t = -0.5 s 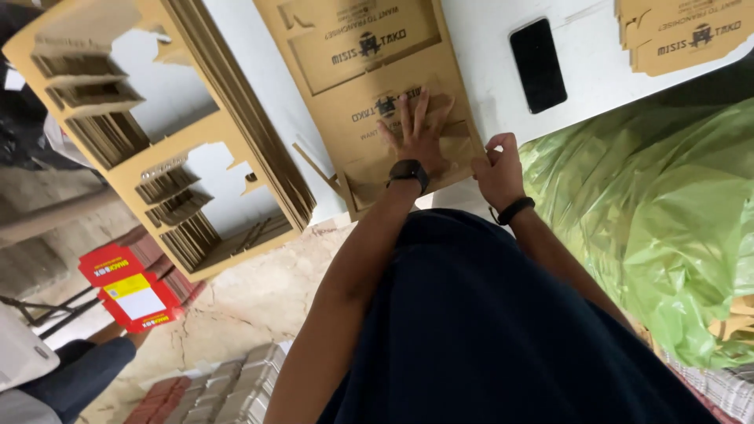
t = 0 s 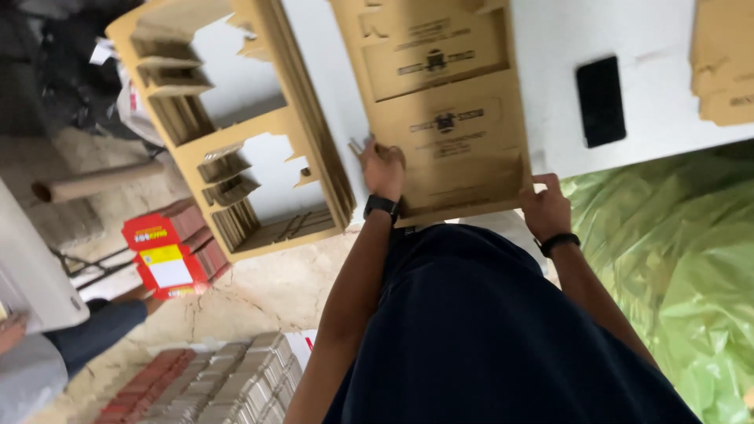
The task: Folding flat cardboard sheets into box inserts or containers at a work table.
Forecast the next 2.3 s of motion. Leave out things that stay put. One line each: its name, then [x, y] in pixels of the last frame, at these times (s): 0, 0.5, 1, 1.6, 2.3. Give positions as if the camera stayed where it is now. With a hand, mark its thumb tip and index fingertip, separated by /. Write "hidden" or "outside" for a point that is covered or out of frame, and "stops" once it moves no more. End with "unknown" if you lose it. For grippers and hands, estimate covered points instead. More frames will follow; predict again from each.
left hand: [389, 151]/[370, 139] [391, 127]/[393, 140] [396, 131]/[392, 151] [405, 122]/[397, 144] [382, 153]/[370, 130]
right hand: [518, 193]/[531, 186] [436, 146]/[442, 155] [405, 140]/[420, 150] [418, 141]/[423, 150] [385, 154]/[406, 171]

